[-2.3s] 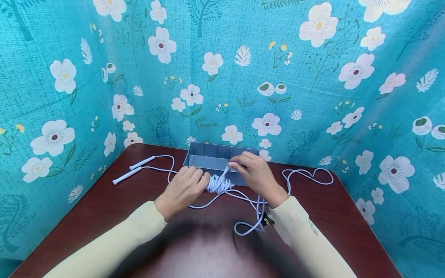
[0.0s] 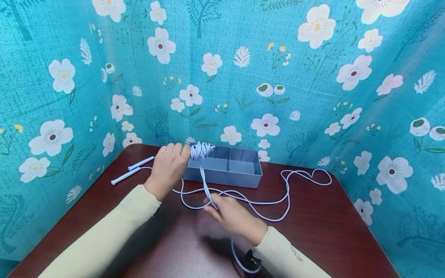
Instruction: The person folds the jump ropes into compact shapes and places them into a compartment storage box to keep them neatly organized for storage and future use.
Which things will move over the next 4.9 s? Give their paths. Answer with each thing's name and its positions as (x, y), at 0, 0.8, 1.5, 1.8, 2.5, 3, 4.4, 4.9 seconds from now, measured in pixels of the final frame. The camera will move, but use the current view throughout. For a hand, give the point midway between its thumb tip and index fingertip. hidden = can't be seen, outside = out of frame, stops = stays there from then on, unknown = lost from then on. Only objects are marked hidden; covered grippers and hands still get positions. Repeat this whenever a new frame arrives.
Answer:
lavender jump rope: (200, 151) (211, 170) (219, 191) (223, 194) (221, 186) (219, 180) (214, 173) (222, 188)
left hand: (189, 151) (201, 167) (210, 179) (213, 183) (214, 176) (210, 173) (201, 170) (211, 185)
right hand: (207, 207) (220, 188) (225, 175) (225, 178) (221, 189) (221, 188) (213, 193) (225, 177)

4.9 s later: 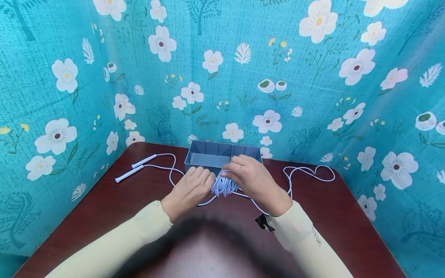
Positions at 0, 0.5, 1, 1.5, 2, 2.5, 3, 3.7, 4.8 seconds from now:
lavender jump rope: (223, 185) (224, 194) (221, 184) (216, 172) (216, 158) (217, 160) (223, 158) (224, 155) (237, 158)
left hand: (213, 182) (214, 183) (211, 178) (206, 168) (206, 159) (207, 159) (216, 165) (221, 166) (188, 160)
right hand: (226, 174) (232, 170) (227, 173) (229, 173) (223, 166) (220, 167) (228, 161) (233, 156) (246, 155)

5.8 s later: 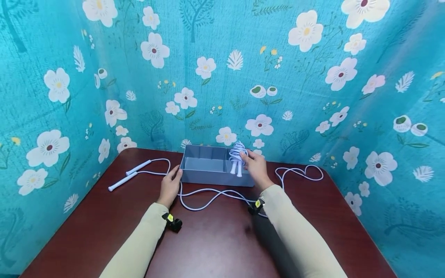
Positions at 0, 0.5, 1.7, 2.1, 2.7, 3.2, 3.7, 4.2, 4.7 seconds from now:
lavender jump rope: (237, 155) (236, 154) (231, 161) (231, 163) stops
right hand: (247, 150) (246, 149) (239, 161) (239, 162) (240, 164) (241, 163) (242, 163) (244, 165) (245, 166)

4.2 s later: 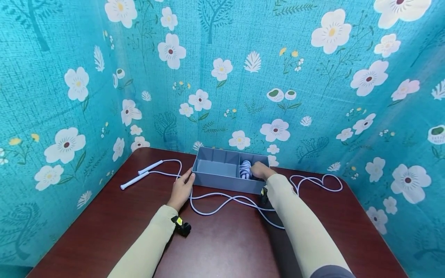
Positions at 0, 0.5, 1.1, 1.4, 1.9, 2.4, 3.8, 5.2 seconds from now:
lavender jump rope: (142, 175) (142, 175) (142, 175) (142, 175) (154, 167) (154, 170) (241, 177) (239, 205)
left hand: (196, 171) (193, 171) (187, 175) (167, 174) (154, 171) (153, 177) (242, 183) (239, 215)
right hand: (257, 171) (259, 171) (262, 166) (263, 174) (258, 189) (247, 190) (245, 183) (252, 195)

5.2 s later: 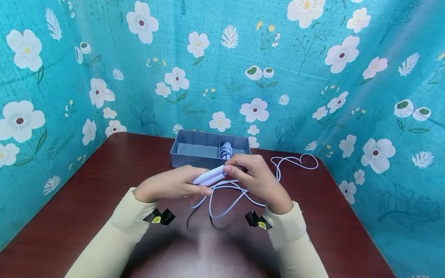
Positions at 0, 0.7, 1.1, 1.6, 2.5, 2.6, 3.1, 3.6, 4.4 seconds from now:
lavender jump rope: (211, 176) (176, 146) (168, 133) (182, 131) (196, 149) (199, 152) (197, 151) (211, 161) (194, 143)
left hand: (214, 191) (186, 162) (178, 148) (195, 143) (203, 160) (204, 163) (205, 161) (217, 173) (205, 154)
right hand: (227, 171) (242, 162) (252, 150) (255, 146) (232, 176) (229, 177) (228, 180) (230, 149) (231, 157)

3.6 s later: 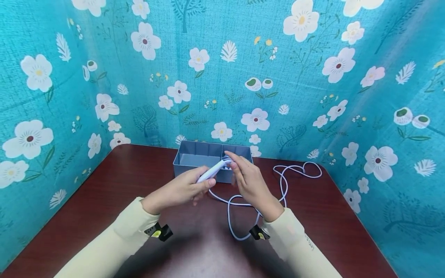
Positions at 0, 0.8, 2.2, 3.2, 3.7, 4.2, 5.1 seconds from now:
lavender jump rope: (211, 171) (195, 154) (219, 177) (219, 190) (223, 192) (218, 177) (216, 166)
left hand: (218, 183) (205, 165) (214, 185) (216, 194) (222, 198) (216, 182) (213, 167)
right hand: (231, 159) (231, 167) (217, 193) (223, 189) (227, 181) (218, 174) (207, 194)

